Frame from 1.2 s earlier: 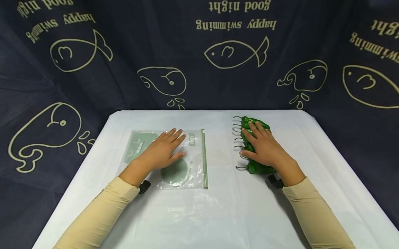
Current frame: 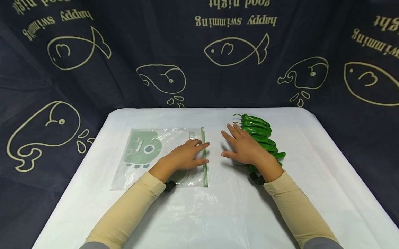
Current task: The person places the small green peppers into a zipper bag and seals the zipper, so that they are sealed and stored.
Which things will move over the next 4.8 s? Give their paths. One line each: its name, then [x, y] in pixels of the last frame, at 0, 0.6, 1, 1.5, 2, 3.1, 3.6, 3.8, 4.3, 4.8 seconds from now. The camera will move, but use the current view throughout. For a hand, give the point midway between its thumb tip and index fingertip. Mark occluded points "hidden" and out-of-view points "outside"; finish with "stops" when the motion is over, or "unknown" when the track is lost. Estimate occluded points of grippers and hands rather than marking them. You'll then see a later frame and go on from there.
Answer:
left hand: [209, 153] [209, 156] [205, 158] [205, 160] [204, 160] [199, 161] [202, 166] [203, 168] [203, 162] [201, 150]

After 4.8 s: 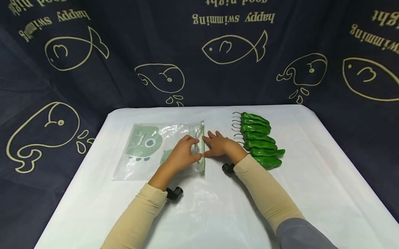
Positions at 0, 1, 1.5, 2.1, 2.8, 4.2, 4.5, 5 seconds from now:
left hand: [201, 149] [189, 146] [186, 147] [183, 142] [185, 142] [190, 149] stops

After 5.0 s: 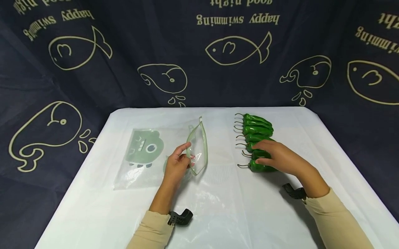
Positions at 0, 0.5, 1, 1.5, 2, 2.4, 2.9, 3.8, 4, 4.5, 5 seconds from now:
small green pepper: [262, 167] [262, 167] [263, 167] [261, 170] [256, 165] [244, 157] [234, 155] [214, 157] [211, 159] [203, 166] [201, 167]
right hand: [255, 156] [268, 162] [268, 168] [265, 171] [260, 165] [248, 160] [239, 157] [216, 159] [210, 163] [203, 168] [204, 168]

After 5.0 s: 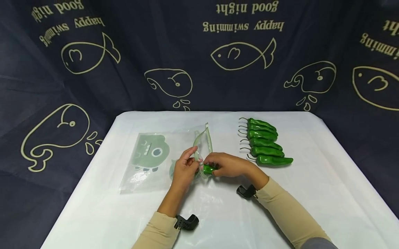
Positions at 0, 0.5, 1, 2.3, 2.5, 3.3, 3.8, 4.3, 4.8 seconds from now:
small green pepper: [206, 169] [206, 170] [204, 171] [197, 174] stops
right hand: [209, 171] [207, 169] [207, 170] [209, 173] [210, 170] [256, 156] [279, 156] [278, 161] [276, 163]

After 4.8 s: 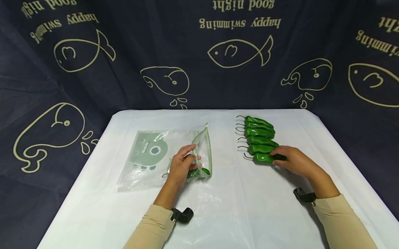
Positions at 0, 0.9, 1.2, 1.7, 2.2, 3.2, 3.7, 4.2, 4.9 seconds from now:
small green pepper: [270, 159] [266, 160] [265, 160] [263, 159] [260, 160] [243, 157] [234, 157] [222, 158] [211, 160]
right hand: [273, 160] [269, 162] [268, 162] [265, 162] [263, 163] [246, 158] [235, 159] [224, 161] [213, 164]

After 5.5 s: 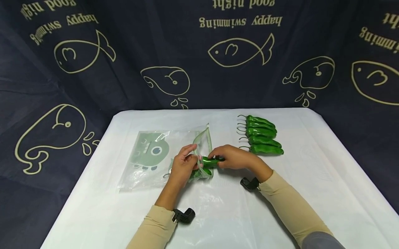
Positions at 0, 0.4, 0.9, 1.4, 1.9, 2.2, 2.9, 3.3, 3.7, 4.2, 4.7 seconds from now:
small green pepper: [208, 162] [207, 163] [206, 163] [204, 163] [202, 163] [200, 163] [196, 162] [193, 162] stops
right hand: [213, 163] [212, 163] [212, 164] [211, 163] [209, 163] [209, 163] [207, 163] [205, 162] [207, 162] [209, 161] [224, 153]

